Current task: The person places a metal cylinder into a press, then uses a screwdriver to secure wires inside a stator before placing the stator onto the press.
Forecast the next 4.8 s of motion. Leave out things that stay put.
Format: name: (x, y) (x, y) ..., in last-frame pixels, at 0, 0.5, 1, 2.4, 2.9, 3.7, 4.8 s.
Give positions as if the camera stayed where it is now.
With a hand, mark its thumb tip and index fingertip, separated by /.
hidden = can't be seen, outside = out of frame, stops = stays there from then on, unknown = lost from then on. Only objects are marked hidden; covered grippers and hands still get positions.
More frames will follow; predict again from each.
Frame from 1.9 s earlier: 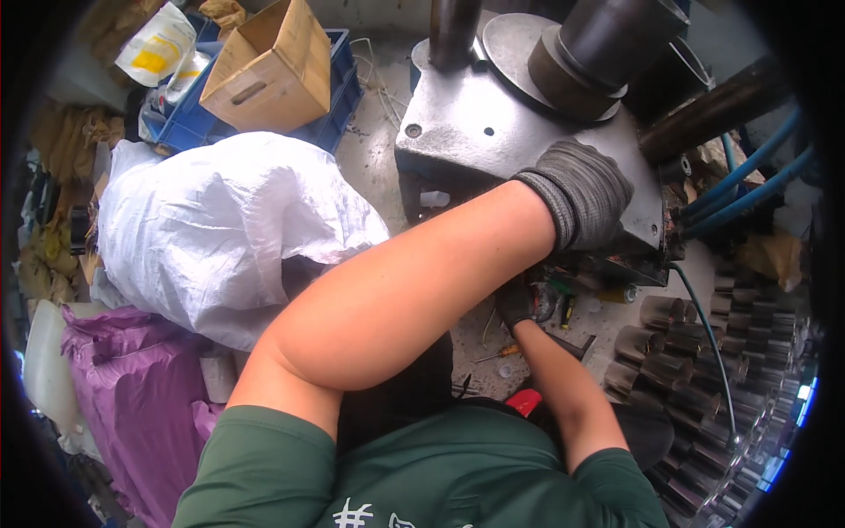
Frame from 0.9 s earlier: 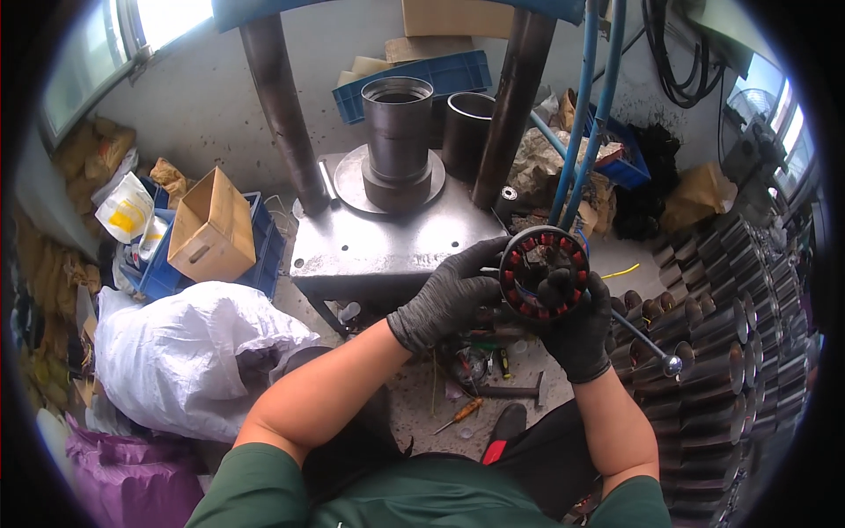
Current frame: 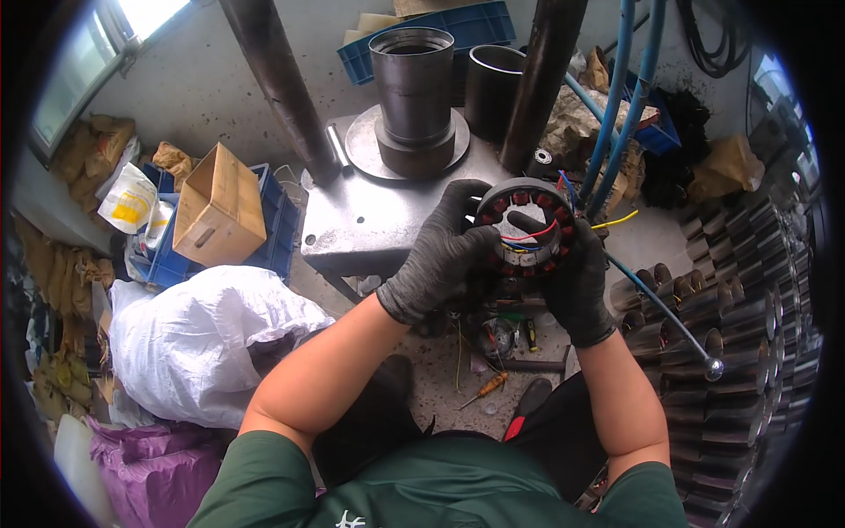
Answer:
ring-shaped stator with colored wires: (526, 228) (472, 207) (464, 201) (458, 198) (470, 217) (476, 213) (494, 202)
orange-handled screwdriver: (486, 389) (486, 389) (486, 389) (486, 389) (498, 386) (519, 241) (518, 218)
left hand: (497, 235)/(497, 197) (468, 229)/(452, 196) (466, 216)/(441, 195) (470, 216)/(452, 175) (461, 222)/(480, 178) (466, 231)/(465, 168) (493, 230)/(469, 167)
right hand: (584, 219)/(542, 203) (555, 237)/(553, 229) (553, 312)/(549, 301) (493, 376)/(498, 378) (495, 378)/(501, 375) (532, 251)/(534, 230) (566, 195)/(541, 203)

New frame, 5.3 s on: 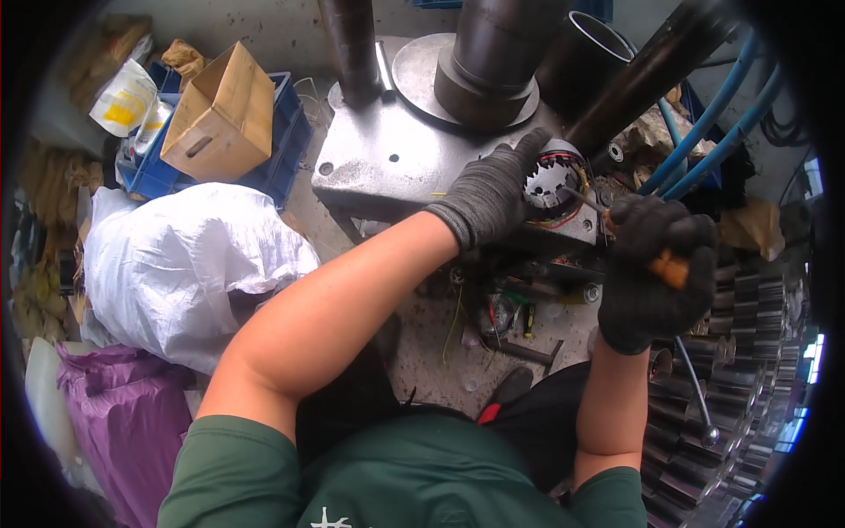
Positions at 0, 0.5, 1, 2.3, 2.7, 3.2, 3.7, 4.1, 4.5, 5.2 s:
ring-shaped stator with colored wires: (554, 180) (566, 183) (569, 184) (573, 191) (568, 186) (583, 201) (561, 196) (571, 197) (563, 188) (559, 185)
orange-handled screwdriver: (631, 235) (599, 231) (600, 229) (617, 244) (625, 234) (600, 274) (595, 219) (680, 222) (625, 227) (641, 235)
left hand: (545, 211)/(534, 133) (551, 212)/(553, 139) (558, 217)/(560, 143) (561, 223)/(572, 150) (565, 220)/(573, 140) (568, 241)/(581, 148) (532, 195)/(542, 137) (550, 229)/(562, 151) (557, 225)/(550, 156) (557, 230)/(541, 155)
right hand: (691, 244)/(657, 228) (650, 218)/(616, 210) (657, 212)/(628, 205) (667, 235)/(642, 225) (671, 228)/(646, 217) (616, 211)/(607, 208) (568, 227)/(594, 177) (653, 217)/(660, 190) (685, 220)/(646, 205) (683, 226)/(646, 212)

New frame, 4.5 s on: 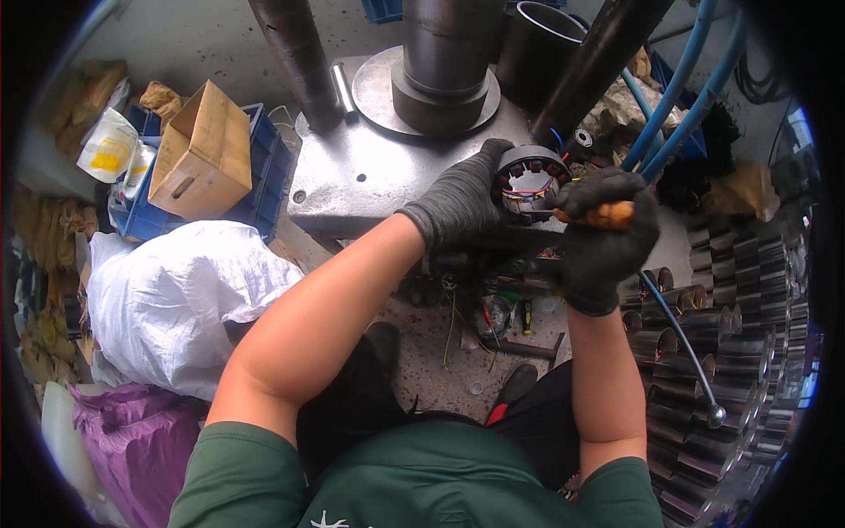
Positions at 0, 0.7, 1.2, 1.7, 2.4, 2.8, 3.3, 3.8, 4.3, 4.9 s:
orange-handled screwdriver: (588, 214) (606, 220) (582, 205) (573, 208) (592, 222) (605, 221) (584, 209) (571, 213) (576, 216) (590, 223)
left hand: (529, 221)/(515, 154) (531, 226)/(507, 154) (534, 222)/(509, 160) (532, 221)/(513, 157) (543, 224)/(520, 131) (541, 236)/(523, 139) (542, 232)/(533, 142) stops
right hand: (654, 197)/(610, 188) (651, 203)/(609, 195) (641, 190)/(599, 186) (628, 195)/(587, 187) (643, 210)/(603, 185) (668, 210)/(625, 188) (635, 189)/(599, 180) (624, 194)/(590, 183) (624, 194)/(587, 179) (647, 205)/(608, 192)

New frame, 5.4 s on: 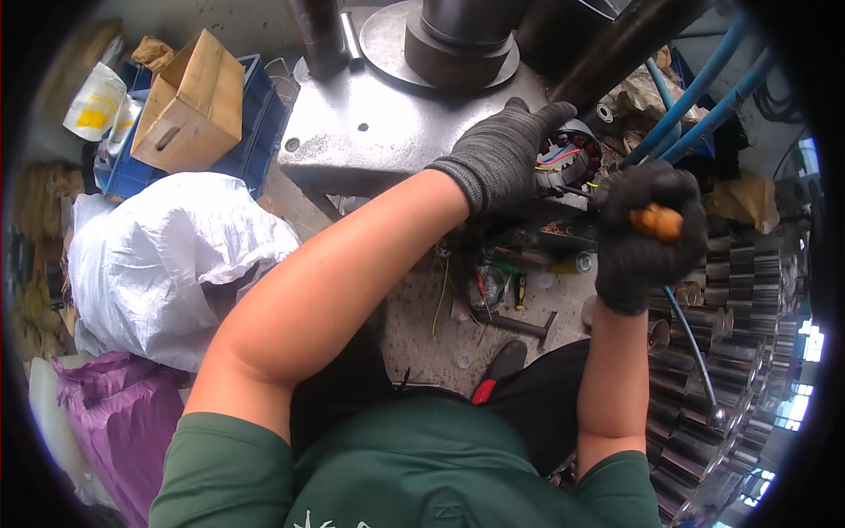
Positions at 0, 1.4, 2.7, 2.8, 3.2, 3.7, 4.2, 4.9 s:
ring-shaped stator with colored wires: (565, 158) (568, 161) (572, 160) (572, 161) (576, 164) (579, 159) (577, 167) (549, 146)
orange-handled screwdriver: (631, 214) (619, 200) (621, 209) (623, 217) (622, 219) (615, 227) (573, 214) (560, 170)
left hand: (566, 205)/(566, 107) (565, 213)/(565, 113) (562, 191)/(571, 116) (563, 196)/(573, 116) (567, 214)/(580, 120) (566, 206)/(579, 115) (557, 189)/(588, 122) (543, 199)/(549, 116)
right hand: (702, 217)/(664, 185) (682, 197)/(648, 174) (667, 209)/(635, 175) (670, 214)/(638, 180) (666, 215)/(635, 178) (647, 229)/(621, 193) (554, 211)/(565, 188) (545, 168)/(559, 151)

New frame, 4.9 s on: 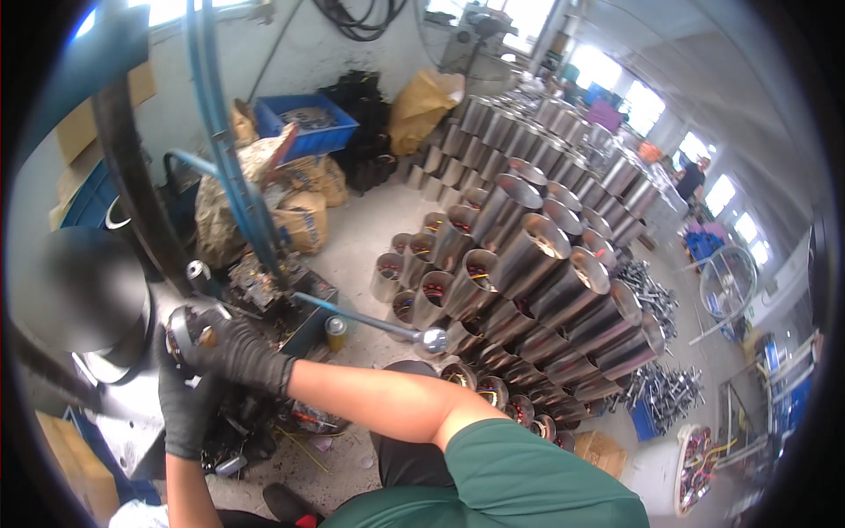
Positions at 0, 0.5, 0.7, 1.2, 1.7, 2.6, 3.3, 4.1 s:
left hand: (214, 367)/(167, 323) (203, 359)/(167, 326) (201, 361)/(172, 338) (221, 371)/(216, 355) (228, 370)/(218, 351) (219, 364)/(212, 344) (221, 364)/(212, 346) (216, 369)/(207, 357)

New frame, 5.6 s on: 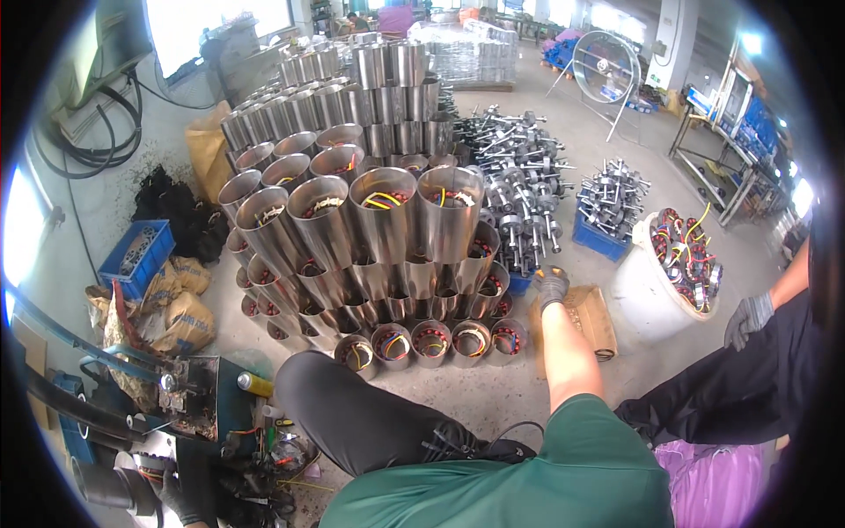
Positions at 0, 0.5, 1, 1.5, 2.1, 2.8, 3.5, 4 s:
ring-shaped stator with colored wires: (153, 465) (160, 454) (160, 469) (161, 486) (157, 462) (156, 445) (152, 452) (154, 463)
orange-handled screwdriver: (554, 272) (568, 283) (392, 343) (192, 446) (199, 433) hidden hidden hidden
left hand: (166, 468)/(163, 463) (159, 467)/(151, 454) (163, 467)/(155, 460) (168, 472)/(160, 469) (170, 459)/(162, 458) (182, 443)/(174, 447) (175, 453)/(169, 456) (177, 468)/(171, 470)
right hand: (540, 262)/(545, 264) (558, 278)/(559, 279) (388, 361)/(390, 342) (202, 461)/(192, 449) (212, 450)/(188, 440) (171, 451)/(166, 448) (160, 455)/(149, 450) (165, 450)/(148, 439)

